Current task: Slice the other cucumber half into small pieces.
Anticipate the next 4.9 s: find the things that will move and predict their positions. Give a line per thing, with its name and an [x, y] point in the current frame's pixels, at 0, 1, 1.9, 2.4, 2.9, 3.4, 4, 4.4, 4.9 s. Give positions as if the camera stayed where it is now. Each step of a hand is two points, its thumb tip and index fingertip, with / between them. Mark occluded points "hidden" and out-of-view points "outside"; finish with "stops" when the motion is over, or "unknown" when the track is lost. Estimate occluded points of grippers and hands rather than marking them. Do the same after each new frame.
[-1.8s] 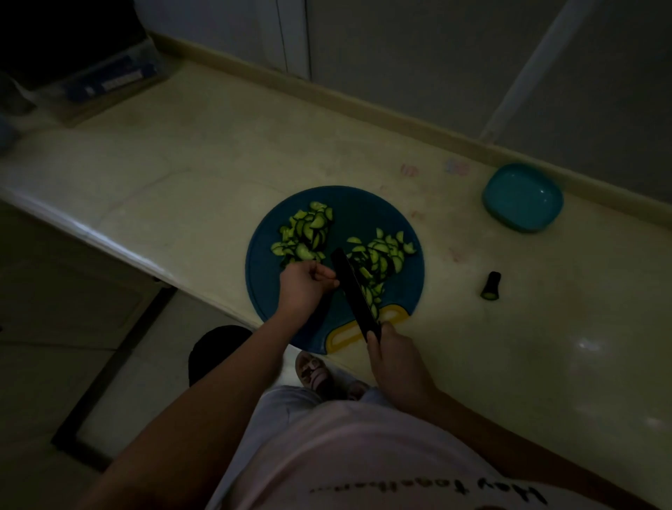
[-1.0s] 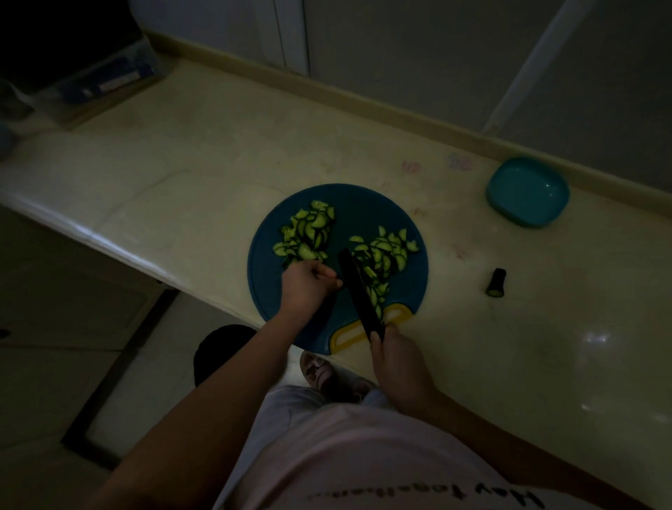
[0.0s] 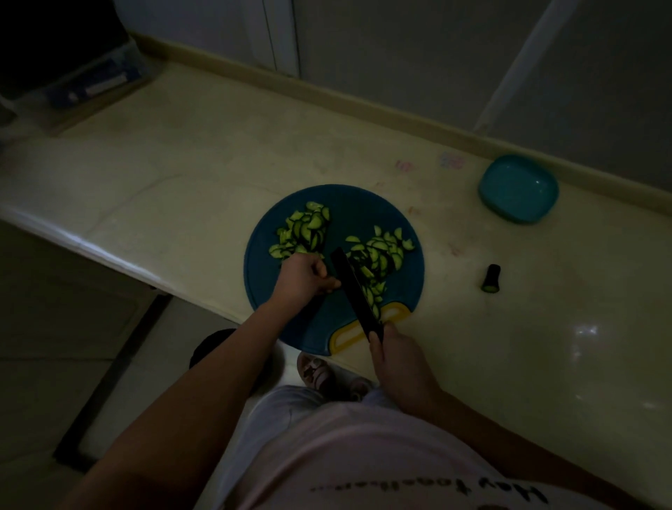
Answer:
black kitchen knife: [358, 301] [359, 299] [358, 297] [355, 296] [359, 265] [391, 229] [371, 237] [377, 234] [412, 230]
left hand: [334, 285]/[319, 279] [337, 283]/[320, 278] [336, 284]/[322, 276] [335, 285]/[324, 277] [317, 261]/[322, 261] [366, 270]/[360, 189] [367, 274]/[366, 213] [348, 259]/[344, 213] [327, 245]/[316, 221]
right hand: [373, 324]/[378, 328] [374, 321]/[378, 325] [371, 320]/[374, 330] [366, 317]/[369, 331] [369, 289]/[377, 305] [382, 232]/[397, 217] [396, 262]/[394, 240] [423, 274]/[420, 252] [444, 250]/[465, 235]

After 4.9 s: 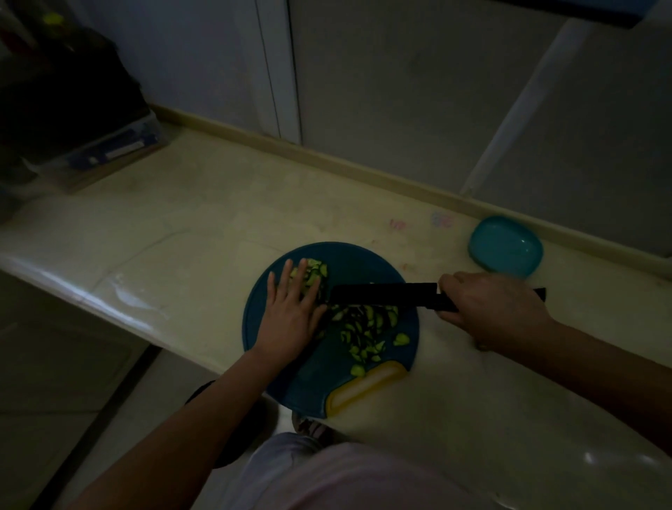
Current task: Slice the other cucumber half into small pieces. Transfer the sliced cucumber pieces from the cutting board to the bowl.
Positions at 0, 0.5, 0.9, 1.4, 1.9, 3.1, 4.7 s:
round teal cutting board with yellow handle: [331, 327] [331, 327] [331, 327] [331, 327] [331, 327] [332, 325] [291, 327]
black kitchen knife: [404, 294] [448, 291] [449, 303] [449, 313] [458, 304] [388, 279] [366, 323]
small teal bowl: [505, 248] [505, 248] [505, 248] [505, 248] [505, 248] [433, 260] [446, 268]
pile of cucumber slices: [365, 326] [390, 316] [387, 312] [376, 317] [391, 313] [364, 319] [321, 334]
pile of cucumber slices: [308, 278] [308, 278] [308, 278] [308, 278] [308, 278] [308, 278] [263, 311]
left hand: [324, 303]/[314, 279] [393, 355]/[399, 323] [381, 339]/[390, 324] [402, 354]/[413, 335] [382, 335]/[379, 332] [272, 347]/[247, 384] [205, 365]/[218, 370]
right hand: [436, 314]/[454, 301] [465, 316]/[483, 328] [462, 329]/[476, 342] [457, 337]/[468, 355] [468, 336]/[480, 348] [410, 286]/[415, 290] [377, 351]/[386, 362]

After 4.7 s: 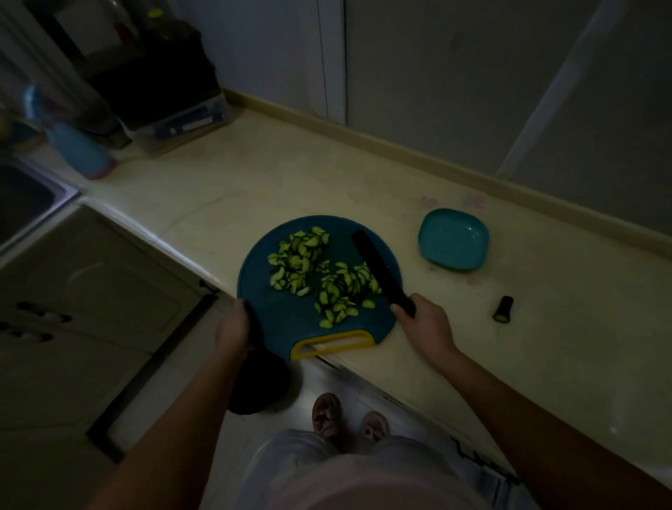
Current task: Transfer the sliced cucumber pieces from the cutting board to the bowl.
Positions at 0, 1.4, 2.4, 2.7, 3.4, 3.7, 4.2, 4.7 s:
round teal cutting board with yellow handle: [320, 286] [372, 226] [388, 219] [384, 220] [376, 218] [383, 221] [390, 222] [379, 229]
black kitchen knife: [386, 280] [405, 258] [453, 255] [464, 257] [494, 269] [450, 241] [413, 249] [430, 261]
pile of cucumber slices: [345, 289] [410, 229] [428, 228] [421, 227] [416, 226] [427, 224] [432, 220] [431, 227]
pile of cucumber slices: [297, 260] [358, 190] [379, 185] [376, 186] [369, 182] [375, 186] [377, 186] [366, 193]
left hand: [245, 298]/[255, 308] [309, 211]/[313, 232] [334, 199]/[332, 222] [332, 201]/[332, 223] [323, 196]/[322, 219] [330, 203]/[331, 224] [334, 210]/[340, 230] [324, 218]/[329, 238]
right hand: [394, 305]/[402, 316] [425, 269]/[439, 282] [471, 266]/[486, 276] [484, 267]/[499, 275] [517, 299]/[531, 313] [461, 264]/[463, 278] [423, 267]/[428, 275] [429, 312]/[444, 310]

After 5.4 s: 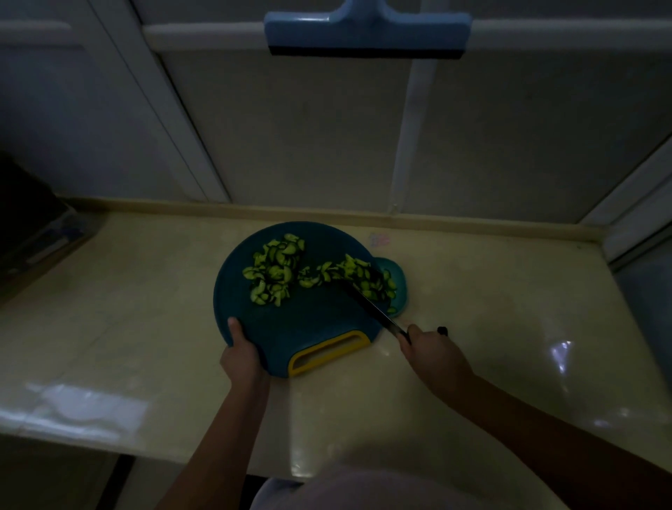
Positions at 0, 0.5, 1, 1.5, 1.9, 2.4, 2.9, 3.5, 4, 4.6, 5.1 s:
round teal cutting board with yellow handle: [300, 298] [293, 295] [286, 293] [285, 298] [288, 299] [297, 312] [293, 312] [293, 310] [292, 306] [295, 302] [287, 305]
black kitchen knife: [382, 315] [394, 310] [399, 308] [408, 313] [361, 305] [344, 304] [350, 301] [354, 300] [378, 316] [399, 311] [409, 311]
pile of cucumber slices: [357, 274] [347, 270] [343, 268] [343, 272] [361, 276] [366, 288] [371, 285] [370, 285] [369, 284] [372, 279] [372, 277]
pile of cucumber slices: [274, 269] [265, 267] [259, 265] [259, 269] [262, 270] [272, 283] [269, 283] [269, 281] [268, 277] [272, 273] [265, 275]
left hand: [235, 318]/[249, 333] [227, 316]/[240, 332] [221, 315]/[235, 329] [217, 318]/[232, 331] [220, 322]/[236, 333] [228, 335]/[243, 349] [228, 334]/[242, 347] [226, 328]/[238, 343] [224, 324]/[236, 336] [225, 317]/[236, 334] [217, 322]/[227, 337]
right hand: [409, 379]/[418, 364] [413, 324]/[424, 326] [419, 326]/[432, 332] [429, 333]/[443, 340] [376, 324]/[384, 333] [351, 318]/[358, 330] [359, 315]/[365, 322] [367, 310]/[376, 320] [399, 329]/[410, 327] [420, 325]/[431, 325] [432, 331]/[443, 336]

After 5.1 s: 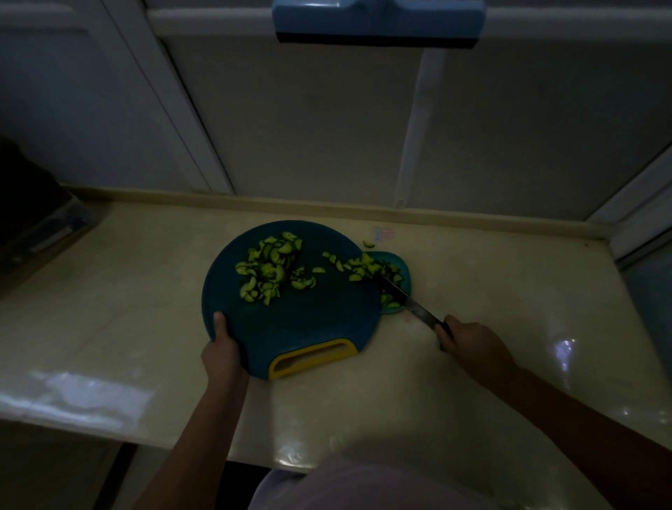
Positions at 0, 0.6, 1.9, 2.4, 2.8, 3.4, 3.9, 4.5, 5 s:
round teal cutting board with yellow handle: [291, 298] [288, 302] [275, 300] [294, 293] [291, 287] [298, 288] [308, 295] [301, 301] [294, 293]
black kitchen knife: [413, 306] [341, 280] [361, 289] [325, 310] [339, 303] [361, 304] [352, 298] [379, 297] [362, 295]
pile of cucumber slices: [376, 271] [376, 279] [383, 279] [390, 280] stops
pile of cucumber slices: [269, 267] [268, 270] [250, 270] [267, 262] [264, 257] [273, 258] [288, 264] [280, 269] [274, 260]
left hand: [221, 313]/[230, 329] [218, 319]/[229, 334] [203, 323]/[217, 337] [225, 315]/[238, 327] [222, 310]/[236, 321] [227, 308]/[241, 322] [233, 308]/[248, 325] [231, 314]/[242, 331] [225, 309]/[237, 323]
right hand: [436, 326]/[447, 332] [350, 293]/[355, 310] [368, 306]/[374, 332] [337, 330]/[346, 343] [355, 321]/[362, 334] [373, 325]/[379, 339] [361, 316]/[365, 336] [385, 319]/[384, 336] [373, 315]/[378, 336]

